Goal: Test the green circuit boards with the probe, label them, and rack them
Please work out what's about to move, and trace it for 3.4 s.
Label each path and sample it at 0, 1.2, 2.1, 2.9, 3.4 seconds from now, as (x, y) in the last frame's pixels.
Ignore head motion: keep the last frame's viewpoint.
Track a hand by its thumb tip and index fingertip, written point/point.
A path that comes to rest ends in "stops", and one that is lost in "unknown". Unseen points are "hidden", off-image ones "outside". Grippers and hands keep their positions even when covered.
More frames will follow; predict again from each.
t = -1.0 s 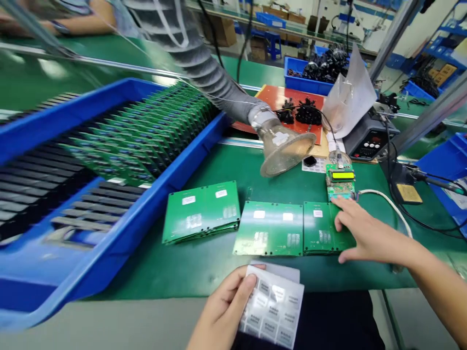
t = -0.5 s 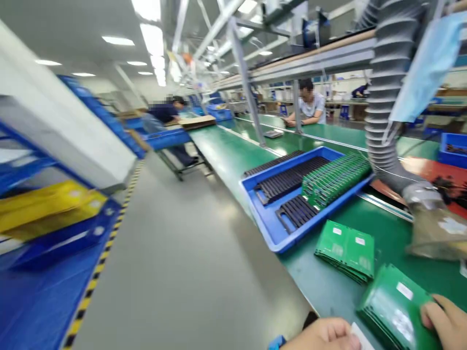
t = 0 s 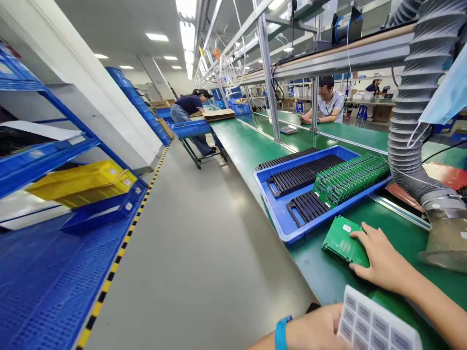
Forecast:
sheet of silver labels: (376, 325) (378, 311) outside outside outside
green circuit board panel: (350, 242) (356, 234) stops
left hand: outside/(378, 325) (368, 291)/(371, 302) (380, 313)/(369, 330) (387, 329)/(379, 349) (405, 337)/outside
right hand: (353, 259)/(352, 235) (399, 317)/(389, 304) (423, 280)/(426, 294) (454, 304)/(445, 281) (460, 331)/(443, 316)

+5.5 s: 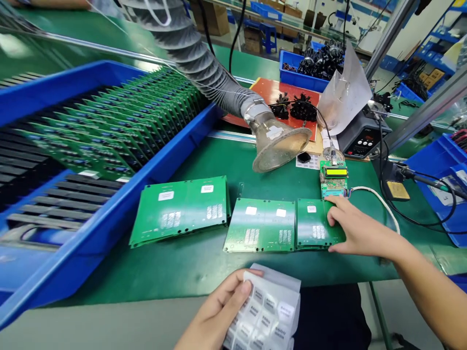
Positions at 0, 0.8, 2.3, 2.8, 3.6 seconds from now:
sheet of silver labels: (266, 313) (207, 322) (243, 289) (244, 311) (253, 298)
green circuit board panel: (323, 224) (156, 213) (172, 207) stops
left hand: (253, 281)/(261, 276) outside/(212, 308) (229, 271)/(238, 279) (236, 285)/(245, 300) (240, 278)/(253, 277)
right hand: (334, 250)/(335, 230) (203, 242)/(187, 206) (260, 214)/(263, 219) (253, 212)/(256, 216) (284, 219)/(276, 219)

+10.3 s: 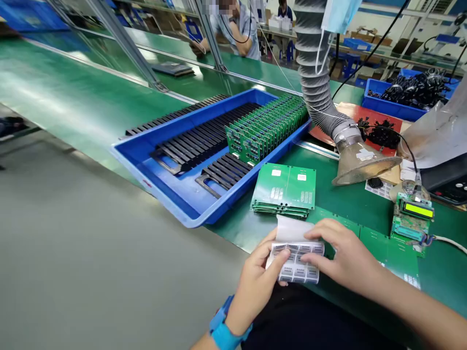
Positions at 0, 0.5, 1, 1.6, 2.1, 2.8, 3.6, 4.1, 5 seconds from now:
sheet of silver labels: (298, 258) (305, 269) (301, 263) (274, 300) (278, 304) (337, 278) (337, 276) (335, 279) (337, 286)
left hand: (291, 250)/(294, 249) (296, 250)/(297, 251) (294, 245)/(292, 253) (268, 285)/(253, 307) (292, 272)/(291, 280) (324, 255)/(328, 265) (318, 262)/(317, 227) (322, 258)/(330, 260) (326, 259)/(329, 264)
right hand: (305, 250)/(303, 243) (312, 265)/(302, 247) (331, 249)/(327, 258) (326, 216)/(324, 223) (350, 223)/(347, 213) (329, 252)/(324, 248) (333, 256)/(330, 243) (338, 257)/(329, 257) (338, 267)/(332, 264)

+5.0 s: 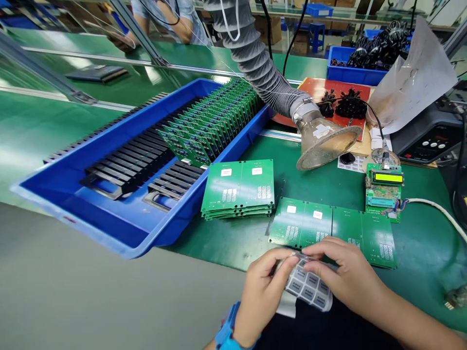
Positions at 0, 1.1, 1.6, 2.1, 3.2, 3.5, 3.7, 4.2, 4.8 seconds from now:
sheet of silver labels: (306, 284) (298, 289) (292, 292) (285, 296) (266, 269) (273, 267) (276, 270) (275, 273) (278, 278)
green circuit board panel: (364, 236) (364, 236) (364, 236) (365, 233) (239, 183) stops
left hand: (295, 257)/(299, 261) (286, 254)/(292, 252) unknown
right hand: (308, 262)/(301, 260) (354, 216)/(355, 210) (380, 223)/(370, 217) (367, 267)/(371, 243) (252, 236)/(250, 217) (284, 253)/(282, 261) (285, 257)/(277, 252) (297, 213)/(298, 221) (307, 207)/(302, 198)

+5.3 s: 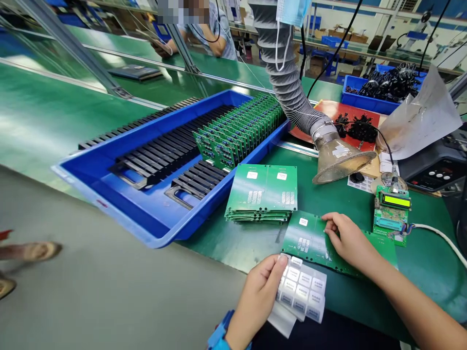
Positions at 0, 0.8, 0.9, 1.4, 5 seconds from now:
sheet of silver labels: (301, 290) (320, 314) (321, 315) (320, 316) hidden
green circuit board panel: (374, 252) (374, 252) (374, 252) (374, 252) (260, 191)
left hand: (290, 256)/(288, 280) (319, 289)/(310, 289) (323, 288)/(314, 283) (322, 284)/(315, 280) unknown
right hand: (330, 229)/(320, 224) (350, 240)/(352, 246) (363, 233)/(364, 239) (359, 234)/(361, 239) (272, 207)/(261, 178)

